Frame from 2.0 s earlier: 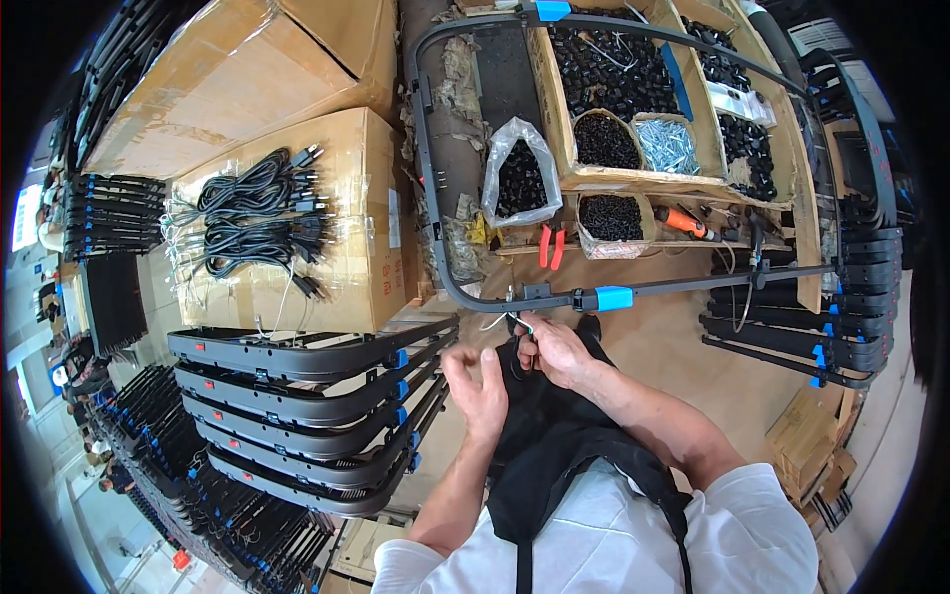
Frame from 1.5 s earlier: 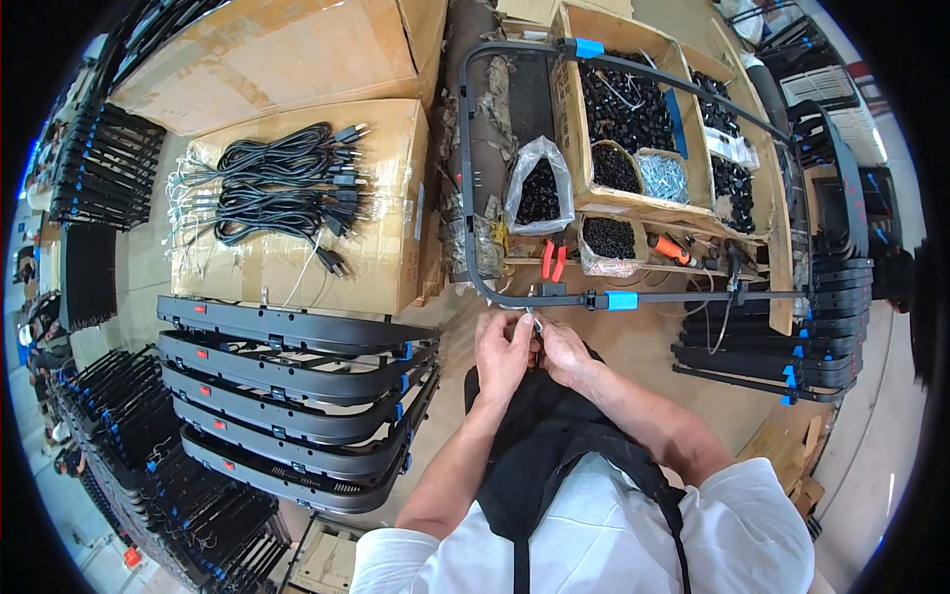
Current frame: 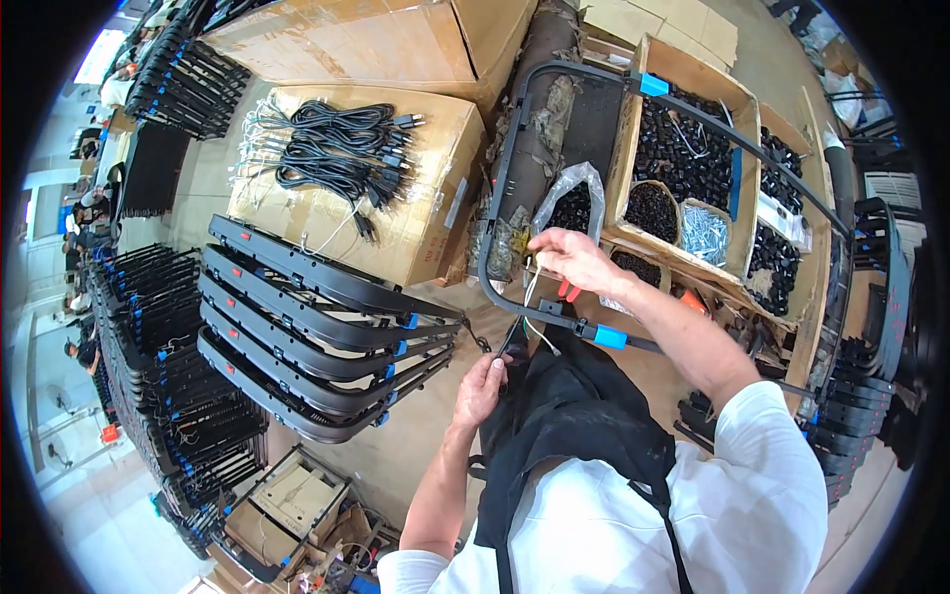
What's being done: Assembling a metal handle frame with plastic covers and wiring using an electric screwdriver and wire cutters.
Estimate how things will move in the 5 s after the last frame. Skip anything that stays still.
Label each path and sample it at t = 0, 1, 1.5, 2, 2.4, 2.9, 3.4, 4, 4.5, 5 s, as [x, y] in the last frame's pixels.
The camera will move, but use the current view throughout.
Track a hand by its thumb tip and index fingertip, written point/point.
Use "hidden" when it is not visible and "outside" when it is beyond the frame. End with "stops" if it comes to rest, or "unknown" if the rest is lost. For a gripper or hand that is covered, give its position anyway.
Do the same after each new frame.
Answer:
black power cord with wire leads: [514, 330] [521, 307] [528, 296] [529, 303] [530, 296] [531, 300] [529, 297] [530, 303] [525, 328] [525, 312]
small black cord clip: hidden hidden hidden hidden hidden hidden hidden [598, 282] [533, 321] [531, 323]
left hand: [500, 362]/[506, 363] [517, 325]/[526, 326] [528, 321]/[538, 321] [527, 322]/[537, 324] [528, 320]/[538, 322] [529, 318]/[539, 324] [528, 316]/[537, 321] [530, 313]/[539, 317] [528, 310]/[529, 313] [520, 318]/[523, 325]
right hand: [542, 257]/[534, 253] [535, 230]/[544, 251] [518, 233]/[522, 241] [574, 225]/[574, 227] [576, 226]/[576, 224] [557, 236]/[570, 227] [559, 222]/[568, 216] [596, 288]/[596, 279] [539, 313]/[533, 313] [539, 331]/[540, 315]

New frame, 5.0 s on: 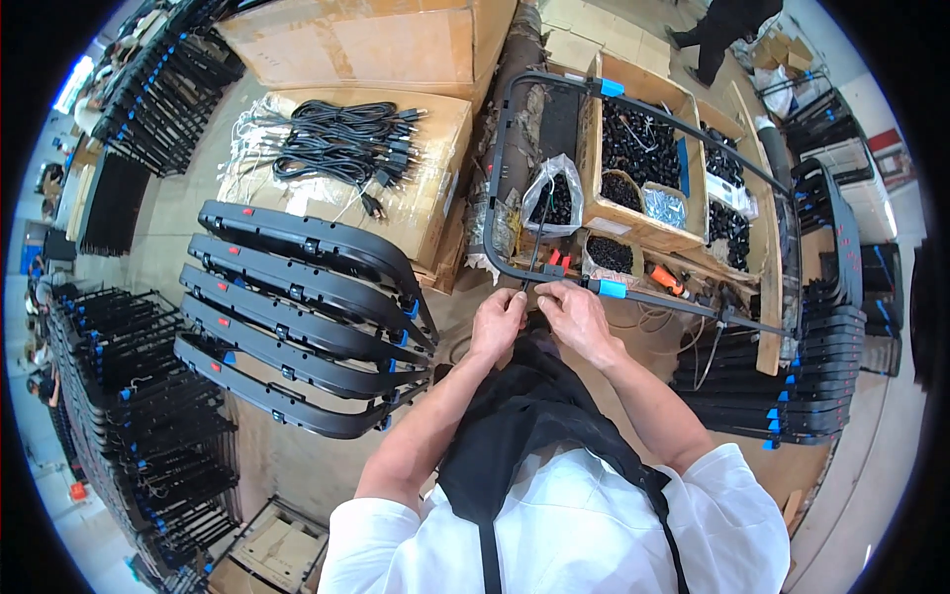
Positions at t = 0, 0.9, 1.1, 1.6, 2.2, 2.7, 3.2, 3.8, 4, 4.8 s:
black power cord with wire leads: [525, 288] [528, 293] [528, 293] [520, 305] [518, 314] [507, 308] [491, 304] [474, 289] [482, 285] [484, 314]
small black cord clip: [534, 294] [518, 299] [517, 299] [513, 306] [525, 312] [525, 308] [521, 306] [520, 296] [527, 296] [526, 285]
red-handled pliers: [560, 258] [560, 258] [560, 258] [560, 258] [569, 252] [562, 338] [559, 334] [566, 336] [562, 341] [528, 323]
left hand: [521, 296]/[522, 305] [515, 303]/[517, 303] [514, 303]/[519, 303] [509, 309]/[513, 313] [520, 312]/[530, 320] [522, 309]/[532, 314] [519, 308]/[527, 316] [516, 308]/[525, 304] [514, 305]/[528, 306] [540, 240]/[524, 240]
right hand: [545, 300]/[541, 287] [527, 302]/[520, 292] [525, 303]/[515, 294] [525, 325]/[524, 315] [553, 263]/[568, 267] [553, 358]/[561, 329] [552, 361]/[560, 323] [550, 370]/[560, 314] [546, 366]/[559, 315] [509, 351]/[533, 304]

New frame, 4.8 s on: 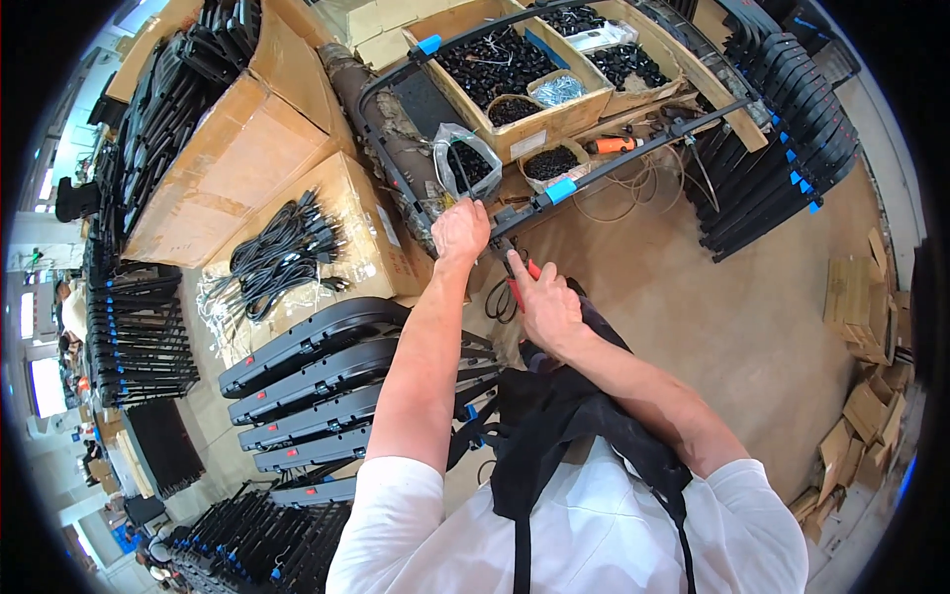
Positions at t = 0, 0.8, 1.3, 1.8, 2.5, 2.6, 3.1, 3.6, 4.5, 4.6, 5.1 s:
red-handled pliers: [517, 270] [524, 272] [546, 240] [518, 219] [529, 201] stops
black vented plastic cover: hidden hidden hidden hidden [103, 163] [101, 161] [76, 136] [364, 14] [426, 163] [413, 146] [412, 152]
left hand: [481, 201]/[471, 212] [479, 201]/[470, 216] [464, 202]/[458, 218] [390, 178]/[383, 185] [112, 204]/[107, 189] [116, 197]/[115, 187] [84, 185]/[73, 192] [412, 108]/[394, 113] [427, 185]/[420, 183] [457, 144]/[453, 141] [554, 191]/[561, 189]
right hand: [529, 305]/[514, 253] [533, 304]/[512, 266] [547, 264]/[552, 258] [510, 240]/[516, 240] [642, 232]/[643, 232] [644, 233]/[647, 236] [600, 213]/[607, 213] outside [464, 165]/[465, 153] [504, 137]/[499, 131] [662, 231]/[656, 236]

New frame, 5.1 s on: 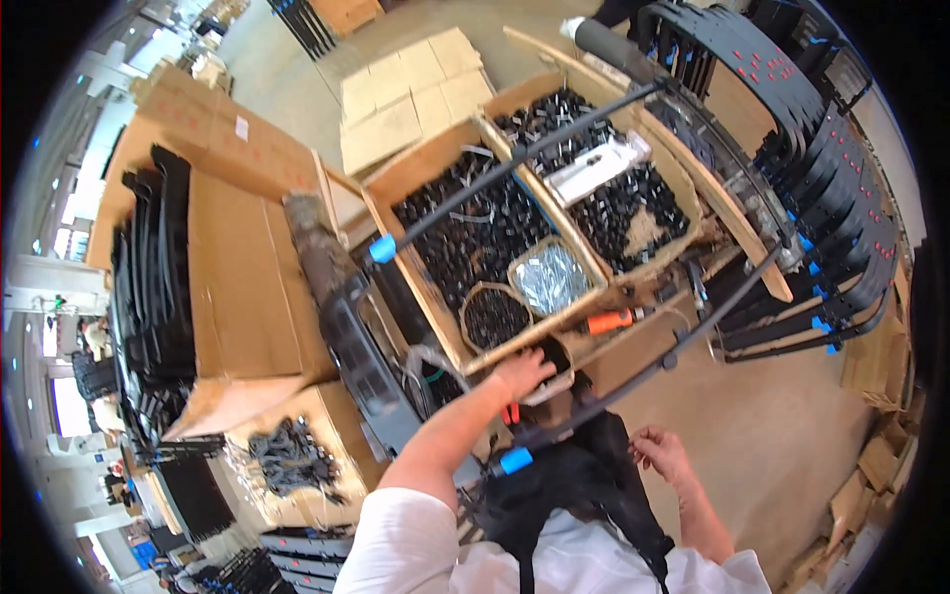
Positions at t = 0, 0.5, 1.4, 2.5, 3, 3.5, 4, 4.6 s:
orange electric screwdriver: [610, 321] [610, 321] [639, 346] [562, 428] [443, 440] [318, 420] [318, 423] [328, 425]
handful of small black screws: hidden hidden [547, 364] [496, 392] [458, 415] [394, 460] [427, 458] [429, 457]
left hand: [537, 377]/[546, 371] [543, 372]/[544, 364] [554, 352]/[560, 354] [467, 379]/[483, 381] [431, 403]/[447, 396] [375, 452]/[382, 441] [413, 449]/[424, 442] [418, 448]/[423, 439]
right hand: [636, 441]/[631, 442] [588, 340]/[586, 343] [617, 357]/[620, 340] [545, 432]/[526, 398] [459, 432]/[434, 395] [343, 419]/[321, 395] [347, 422]/[325, 400] [357, 421]/[335, 408]

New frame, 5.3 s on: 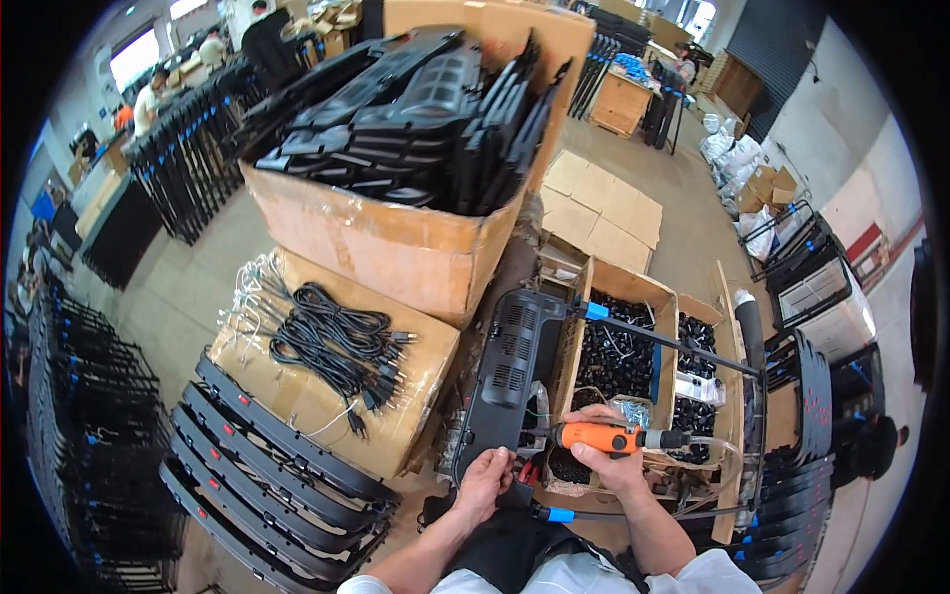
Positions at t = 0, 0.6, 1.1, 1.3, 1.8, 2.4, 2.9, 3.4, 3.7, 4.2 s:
orange electric screwdriver: [604, 438] [647, 512] [624, 535] [610, 541] [601, 548] [594, 528] [587, 521] [573, 517] [556, 514] [554, 503]
handful of small black screws: [505, 469] [549, 508] [534, 510] [525, 508] [527, 515] hidden hidden hidden hidden hidden
left hand: [503, 452]/[515, 457] [552, 494]/[555, 494] [531, 489]/[539, 498] [519, 487]/[529, 494] [522, 492]/[533, 499] [503, 495]/[514, 475] [492, 496]/[517, 470] [489, 494]/[515, 469] [491, 494]/[510, 473] [481, 508]/[492, 506]
right hand: [574, 448]/[583, 412] [624, 523]/[634, 492] [600, 544]/[615, 513] [584, 548]/[603, 518] [572, 551]/[588, 525] [566, 532]/[582, 502] [558, 527]/[571, 497] [547, 525]/[557, 496] [534, 522]/[539, 494] [533, 521]/[530, 490]

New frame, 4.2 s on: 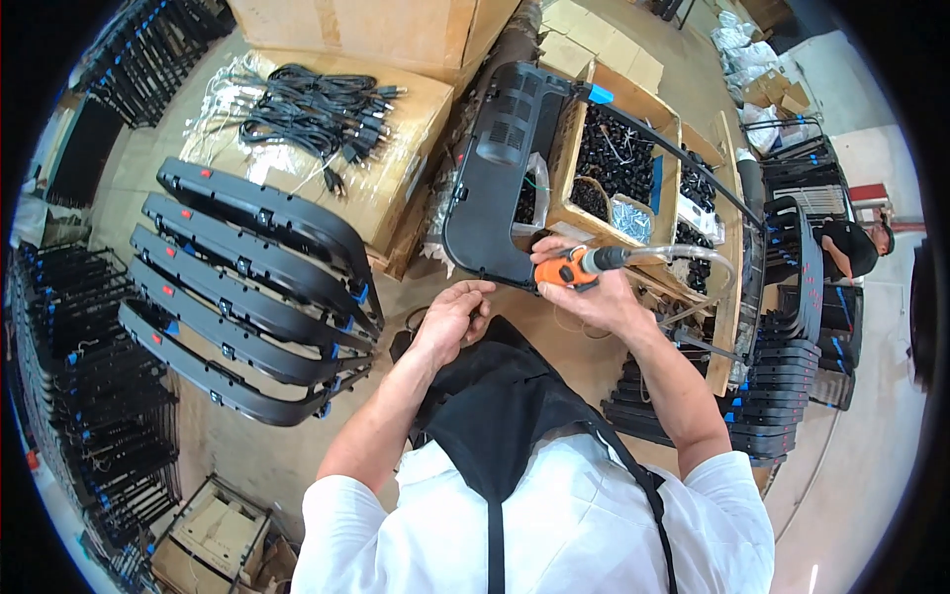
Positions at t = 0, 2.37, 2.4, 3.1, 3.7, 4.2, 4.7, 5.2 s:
orange electric screwdriver: [570, 269] [576, 305] [575, 302] [524, 266] [557, 251] [538, 212] [495, 196] [531, 188]
handful of small black screws: hidden [499, 311] [499, 309] [488, 295] [477, 282] [480, 254] [475, 257] [469, 260]
left hand: [479, 289]/[491, 288] [484, 280]/[502, 286] [484, 280]/[502, 286] [491, 296]/[505, 299] [464, 249]/[478, 258] [459, 228]/[479, 231] [483, 256]/[496, 256] [459, 229]/[475, 237]
right hand: [546, 291]/[541, 253] [543, 316]/[547, 272] [541, 314]/[546, 270] [502, 283]/[493, 252] [526, 272]/[527, 222] [504, 227]/[508, 183] [468, 215]/[466, 189] [494, 210]/[496, 165]

